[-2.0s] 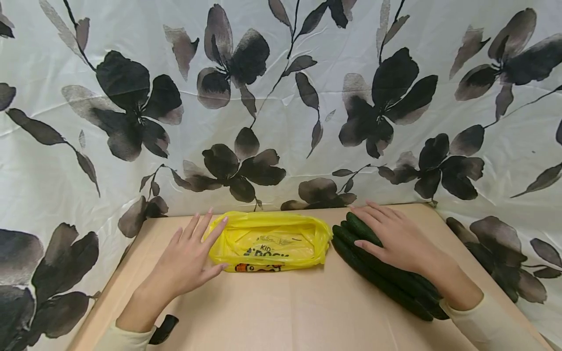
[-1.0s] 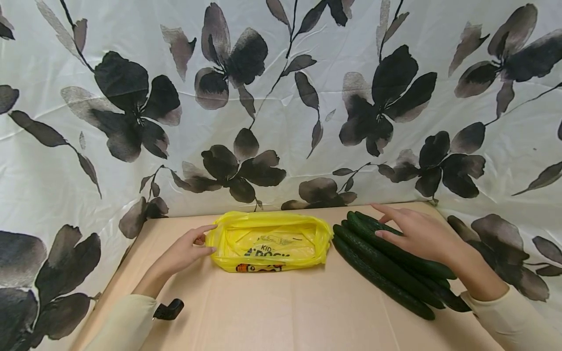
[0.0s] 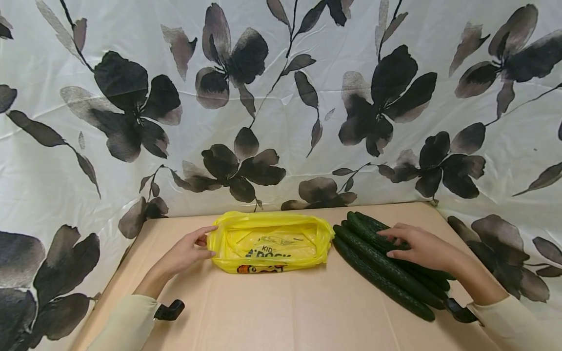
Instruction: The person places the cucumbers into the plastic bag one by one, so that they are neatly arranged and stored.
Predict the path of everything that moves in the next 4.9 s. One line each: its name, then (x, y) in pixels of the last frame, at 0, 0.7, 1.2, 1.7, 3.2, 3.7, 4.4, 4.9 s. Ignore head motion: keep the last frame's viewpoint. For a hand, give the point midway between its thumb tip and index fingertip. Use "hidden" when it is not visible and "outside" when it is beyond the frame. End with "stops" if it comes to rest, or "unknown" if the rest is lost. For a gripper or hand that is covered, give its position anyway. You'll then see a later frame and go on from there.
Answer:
slender dark green cucumber: (388, 266) (388, 266) (386, 264) (384, 262) (342, 233) (321, 224) (286, 217) (270, 220)
right hand: (382, 246) (375, 260) (377, 262) (377, 260) (341, 236) (320, 226) (286, 218) (270, 223)

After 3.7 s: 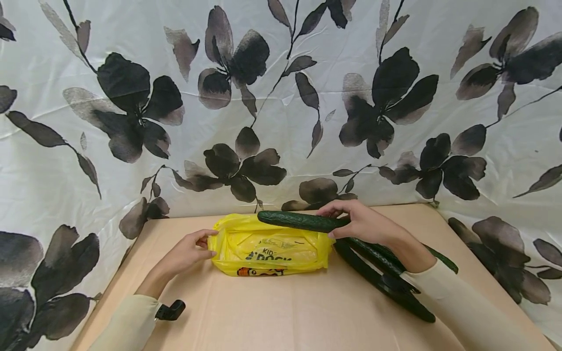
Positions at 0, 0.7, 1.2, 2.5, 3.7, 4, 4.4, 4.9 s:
slender dark green cucumber: (321, 224) (286, 217) (270, 221) (270, 244) (270, 249) (270, 251) (270, 254) (271, 257)
right hand: (321, 226) (287, 219) (270, 224) (269, 247) (268, 251) (268, 253) (268, 256) (274, 257)

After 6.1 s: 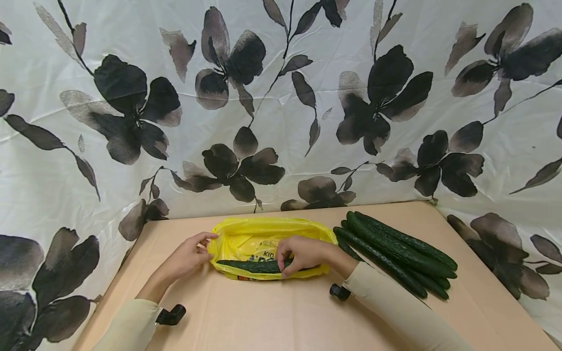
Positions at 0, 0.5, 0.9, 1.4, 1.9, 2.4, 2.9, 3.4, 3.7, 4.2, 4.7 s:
right hand: (280, 276) (283, 273) (283, 268) (302, 254) (329, 245) (350, 245) (372, 240) (387, 242) (392, 243) (391, 246) (386, 247)

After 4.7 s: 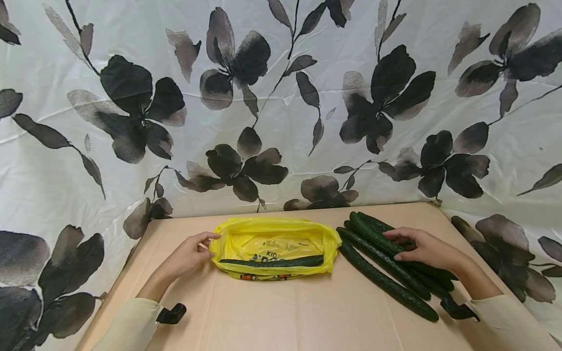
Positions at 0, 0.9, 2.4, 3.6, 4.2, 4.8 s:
curved dark green cucumber: (400, 249) (397, 244) (380, 237) (332, 225) (302, 227) (271, 238)
right hand: (390, 247) (384, 244) (370, 234) (325, 227) (297, 231) (266, 240)

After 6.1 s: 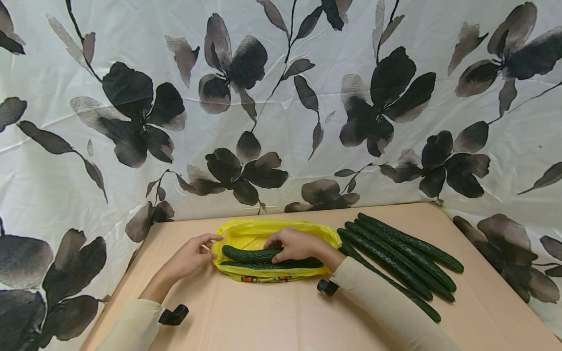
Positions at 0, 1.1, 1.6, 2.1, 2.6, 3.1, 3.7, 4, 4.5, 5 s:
right hand: (265, 258) (279, 246) (312, 236) (343, 235) (370, 240) (388, 247) (387, 261) (380, 270) (368, 276) (370, 270)

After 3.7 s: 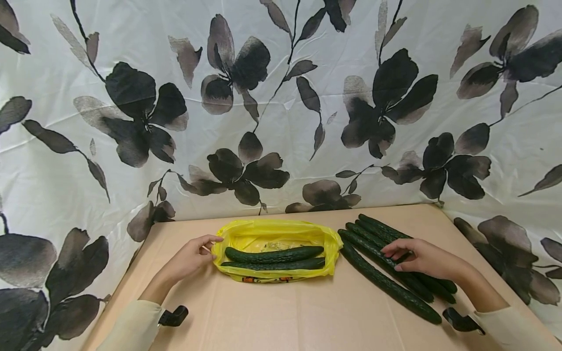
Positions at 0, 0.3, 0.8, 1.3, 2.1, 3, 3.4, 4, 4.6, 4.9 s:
long dark green cucumber: (389, 285) (389, 285) (387, 285) (388, 280) (376, 253) (334, 238) (315, 238) (284, 244) (277, 243) (277, 243)
right hand: (388, 262) (381, 271) (369, 277) (372, 271) (366, 246) (329, 237) (311, 239) (279, 245) (269, 245) (270, 245)

